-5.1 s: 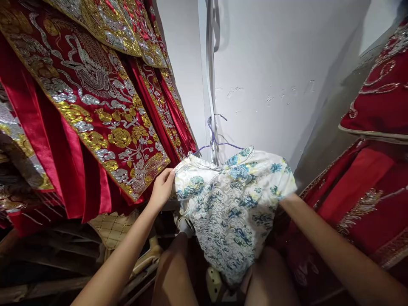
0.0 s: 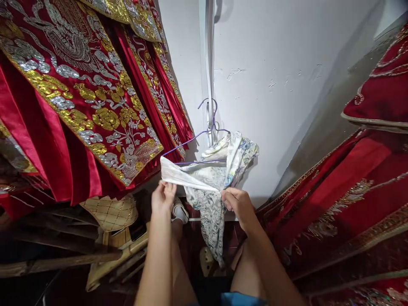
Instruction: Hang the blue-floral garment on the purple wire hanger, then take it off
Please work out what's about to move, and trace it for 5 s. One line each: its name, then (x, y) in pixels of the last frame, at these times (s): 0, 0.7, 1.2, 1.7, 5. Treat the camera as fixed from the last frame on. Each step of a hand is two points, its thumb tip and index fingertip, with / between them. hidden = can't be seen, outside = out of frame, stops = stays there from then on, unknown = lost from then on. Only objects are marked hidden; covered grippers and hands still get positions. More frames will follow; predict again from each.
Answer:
blue-floral garment: (212, 180) (208, 235) (239, 235) (206, 200) (203, 199)
left hand: (167, 184)/(166, 188) (198, 216)/(202, 220) (226, 242)/(226, 233) (170, 191)/(167, 196) (175, 223)/(183, 210)
right hand: (222, 193)/(226, 205) (221, 230)/(223, 211) (238, 224)/(232, 216) (224, 159)/(221, 156) (221, 221)/(224, 236)

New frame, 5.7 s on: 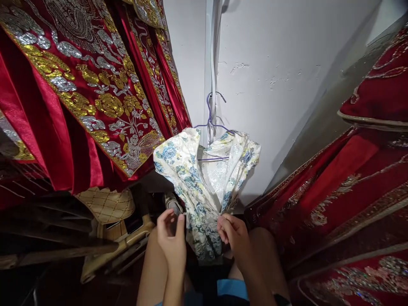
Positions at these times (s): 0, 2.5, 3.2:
blue-floral garment: (204, 185) (222, 247) (192, 192)
left hand: (182, 213)/(174, 208) (221, 215)/(229, 204) (161, 172)/(163, 178)
right hand: (218, 215)/(220, 232) (237, 210)/(232, 231) (223, 150)/(221, 154)

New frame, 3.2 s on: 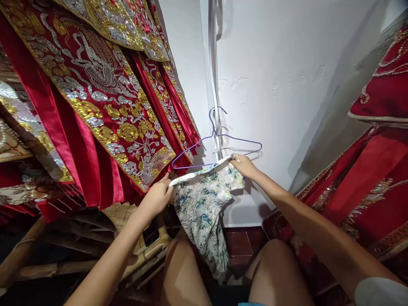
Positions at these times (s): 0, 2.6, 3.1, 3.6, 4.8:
blue-floral garment: (204, 204) (194, 222) (221, 201) (218, 192) (223, 190)
purple wire hanger: (217, 143) (196, 182) (215, 142) (219, 146) (219, 146)
right hand: (231, 161)/(230, 164) (264, 176)/(263, 189) (269, 153)/(264, 159) unknown

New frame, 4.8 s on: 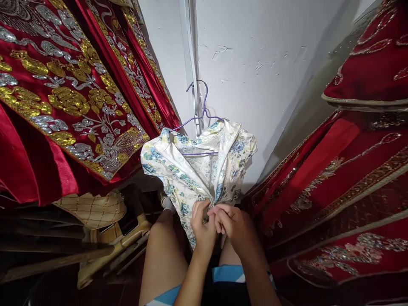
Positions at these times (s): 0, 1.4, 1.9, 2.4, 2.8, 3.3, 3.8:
blue-floral garment: (201, 174) (202, 168) (212, 224) (208, 232) (212, 222) (186, 189) (195, 185)
left hand: (212, 209)/(213, 203) (149, 170)/(150, 180) (198, 199)/(201, 206) (189, 199)/(191, 176) (196, 223)/(182, 231) (146, 188)/(151, 190) (157, 145)/(164, 155)
right hand: (215, 209)/(210, 219) (211, 186)/(208, 195) (225, 204)/(224, 215) (215, 197)/(205, 211) (219, 195)/(219, 193) (209, 144)/(207, 148) (225, 152)/(230, 159)

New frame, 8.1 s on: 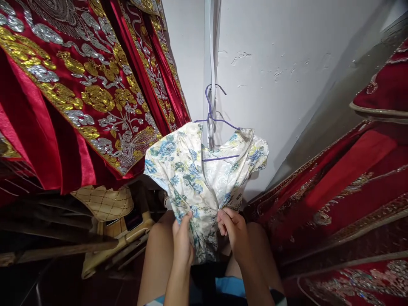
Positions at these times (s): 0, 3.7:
blue-floral garment: (204, 180) (223, 229)
left hand: (189, 212)/(186, 209) (195, 195)/(207, 185)
right hand: (218, 209)/(218, 224) (241, 202)/(216, 210)

